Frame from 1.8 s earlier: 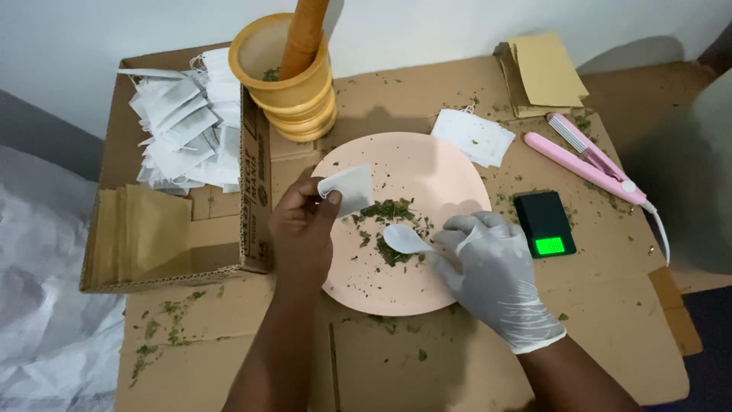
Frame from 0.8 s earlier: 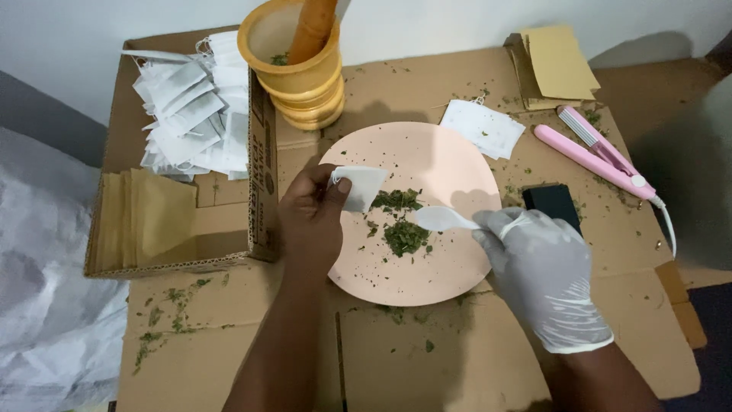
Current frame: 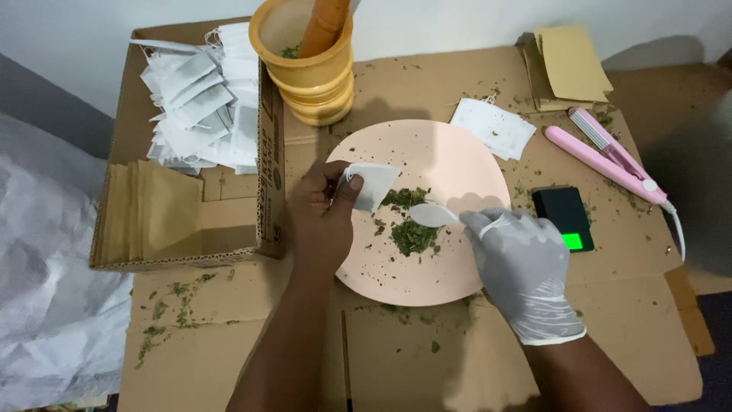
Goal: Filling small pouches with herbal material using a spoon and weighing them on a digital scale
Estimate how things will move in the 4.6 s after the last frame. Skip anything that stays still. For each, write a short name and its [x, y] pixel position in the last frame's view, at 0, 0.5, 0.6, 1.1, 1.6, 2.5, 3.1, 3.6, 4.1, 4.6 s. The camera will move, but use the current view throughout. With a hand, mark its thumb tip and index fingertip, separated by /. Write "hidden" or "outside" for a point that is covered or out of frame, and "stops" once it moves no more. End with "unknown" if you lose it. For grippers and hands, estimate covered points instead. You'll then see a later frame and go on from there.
white plastic spoon: [439, 216] [440, 212] [440, 213] [421, 203] [402, 207] [417, 218] [424, 204] [434, 212] [432, 234] [443, 213]
right hand: [469, 231]/[471, 233] [481, 225]/[475, 214] [471, 227]/[468, 219] [452, 206]/[446, 202] [426, 200]/[424, 192] [435, 205]/[430, 202] [454, 196]/[450, 192] [466, 206]/[466, 198] [460, 223]/[457, 220] [480, 201]/[462, 207]

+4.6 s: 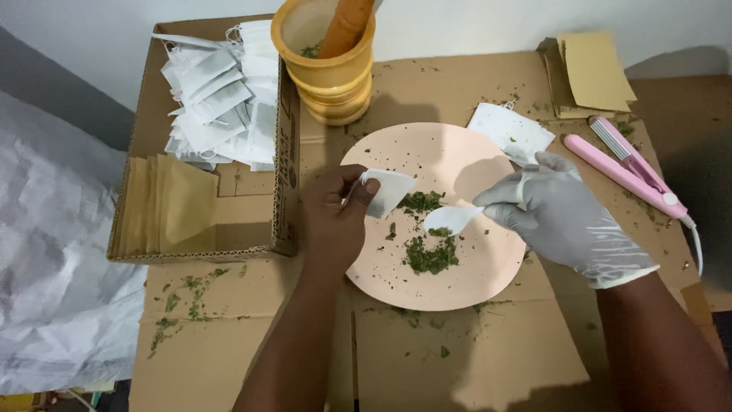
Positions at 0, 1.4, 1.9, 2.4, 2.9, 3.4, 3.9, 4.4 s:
white plastic spoon: [456, 217] [477, 207] [472, 213] [466, 216] [467, 207] [465, 207] [471, 198] [461, 202]
small white tea pouch: [388, 191] [412, 219] [421, 231] [429, 237] [433, 231] [435, 227] [426, 215] [390, 202]
left hand: [374, 181]/[371, 179] [396, 208]/[403, 205] [410, 215]/[398, 228] [419, 217]/[424, 221] [429, 250]/[442, 195] [422, 220]/[440, 198] [414, 207]/[432, 193] [377, 182]/[396, 180]
right hand: [495, 207]/[476, 212] [511, 206]/[502, 202] [505, 216]/[496, 210] [494, 218]/[486, 212] [518, 203]/[490, 209] [514, 200]/[483, 209] [510, 199]/[494, 199] [486, 208]/[488, 196]

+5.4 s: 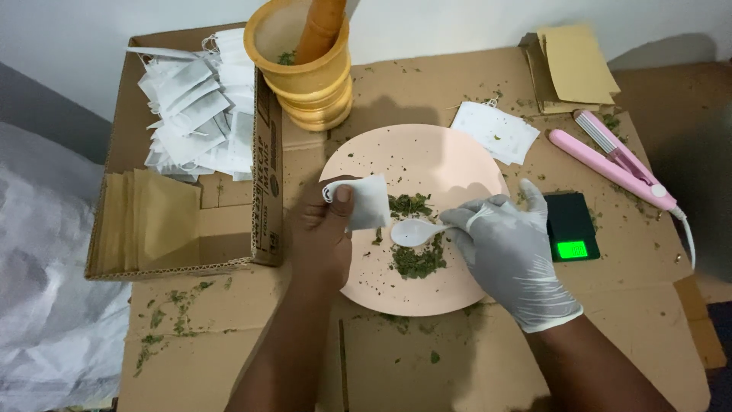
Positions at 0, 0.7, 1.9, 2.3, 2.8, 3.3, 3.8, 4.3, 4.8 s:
white plastic spoon: [426, 231] hidden [412, 241] [412, 241] [412, 241] [412, 241] [412, 241] [412, 241] hidden
small white tea pouch: [363, 203] [412, 229] [431, 219] [432, 219] [428, 216] [422, 229] [427, 222] stops
left hand: [343, 177]/[357, 184] [393, 205]/[420, 201] [397, 214]/[392, 203] [406, 221]/[408, 238] [375, 213]/[377, 206] [395, 216]/[392, 203] [418, 228]/[409, 205] [410, 226]/[412, 204] [406, 215]/[420, 216]
right hand: [453, 235]/[447, 222] [429, 235]/[429, 208] [442, 219]/[440, 208] [448, 219]/[449, 208] [443, 220]/[446, 208] [436, 231]/[437, 219] [446, 227]/[448, 216] stops

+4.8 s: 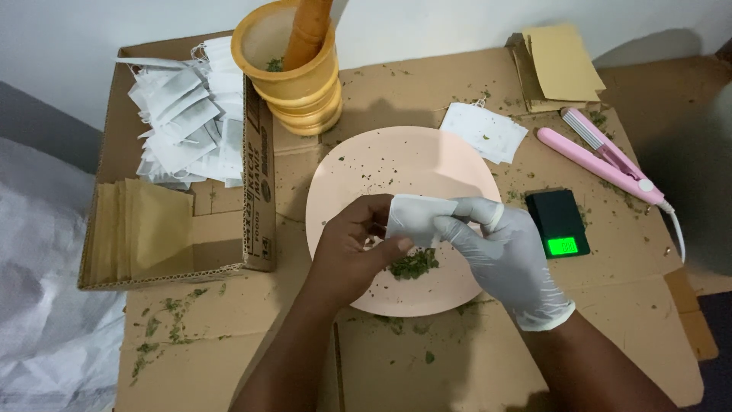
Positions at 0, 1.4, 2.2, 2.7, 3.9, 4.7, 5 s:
left hand: [395, 217]/[410, 218] [409, 235]/[403, 211] [377, 214]/[384, 203] [407, 231]/[400, 213] [406, 234]/[401, 211] [397, 224]/[393, 207] [404, 225]/[397, 206]

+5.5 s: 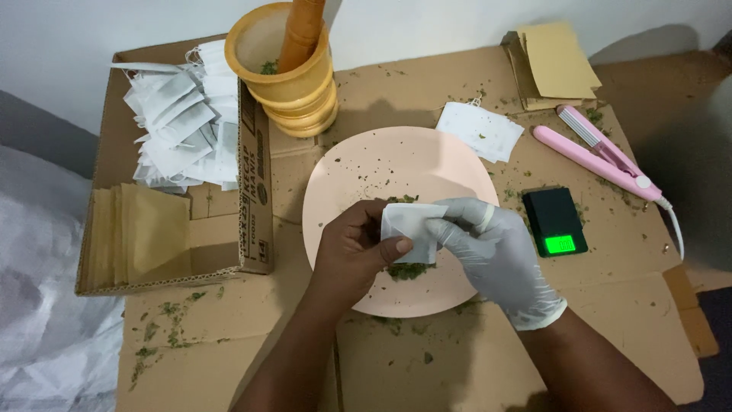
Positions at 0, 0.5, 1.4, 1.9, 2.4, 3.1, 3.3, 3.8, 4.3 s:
small white tea pouch: [411, 232] [409, 229] [415, 211] [581, 138] [413, 230] [391, 219] stops
left hand: [409, 244]/[399, 208] [395, 228]/[393, 209] [399, 229]/[392, 196] [395, 235]/[396, 207] [394, 238]/[388, 210] [385, 225]/[372, 203] [385, 225]/[377, 202] [385, 225]/[373, 207] [383, 227]/[372, 206]
right hand: [430, 223]/[428, 214] [428, 222]/[426, 209] [425, 222]/[428, 199] [594, 163]/[604, 127] [431, 236]/[427, 214] [572, 215]/[560, 171] [579, 218]/[561, 173] [566, 212]/[559, 181] [564, 209]/[553, 180]

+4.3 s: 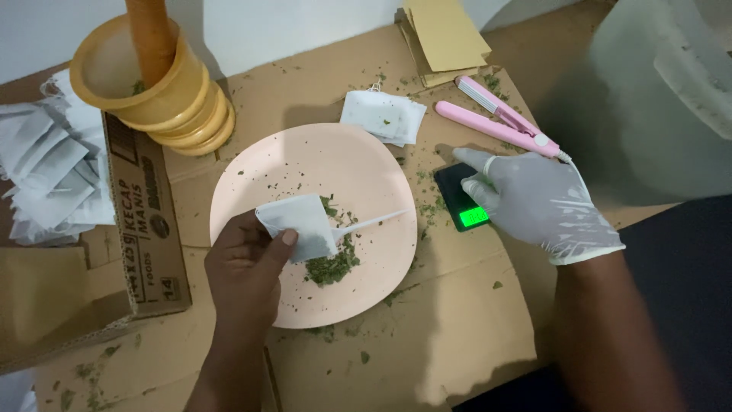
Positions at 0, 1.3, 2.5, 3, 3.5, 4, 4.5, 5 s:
small white tea pouch: [299, 228] [312, 234] [464, 163] [452, 161] [337, 230] [325, 222] [326, 222] [336, 229]
left hand: [292, 236]/[278, 216] [308, 241]/[293, 220] [291, 236]/[281, 203] [309, 243]/[301, 211] [343, 262]/[331, 217] [330, 252]/[312, 210] [331, 253]/[313, 210] [339, 258]/[320, 210]
right hand: [471, 181]/[461, 153] [344, 245]/[340, 201] [487, 173]/[453, 112] [466, 172]/[454, 103] [374, 244]/[370, 186] [510, 203]/[477, 166] [507, 200]/[481, 163] [413, 228]/[397, 192]

